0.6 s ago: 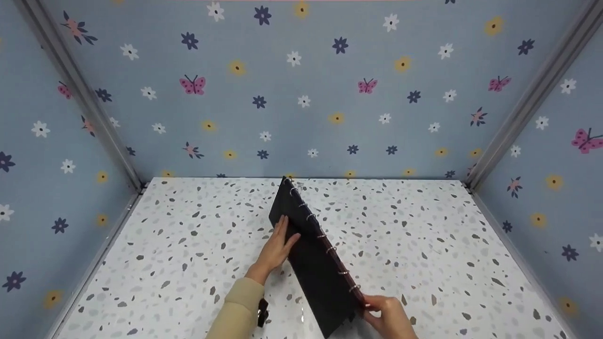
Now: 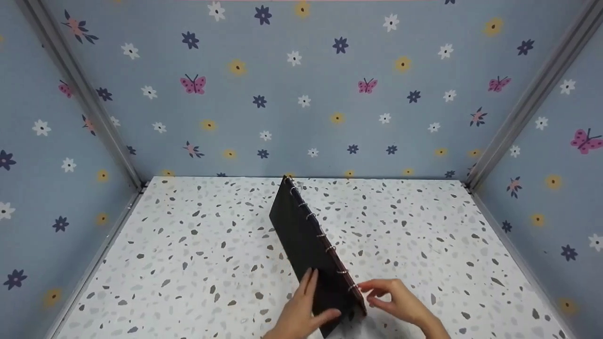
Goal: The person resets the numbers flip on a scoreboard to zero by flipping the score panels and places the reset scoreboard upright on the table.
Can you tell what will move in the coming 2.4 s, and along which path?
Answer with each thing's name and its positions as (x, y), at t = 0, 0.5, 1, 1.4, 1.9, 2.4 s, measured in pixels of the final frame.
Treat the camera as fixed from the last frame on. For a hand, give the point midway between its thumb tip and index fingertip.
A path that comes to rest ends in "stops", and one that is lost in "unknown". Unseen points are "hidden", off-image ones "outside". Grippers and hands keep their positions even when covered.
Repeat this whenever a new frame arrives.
left hand: (320, 282) (324, 298) (296, 294) (270, 285) (270, 321) (285, 316)
right hand: (355, 287) (329, 246) (324, 262) (315, 271) (362, 210) (356, 200)

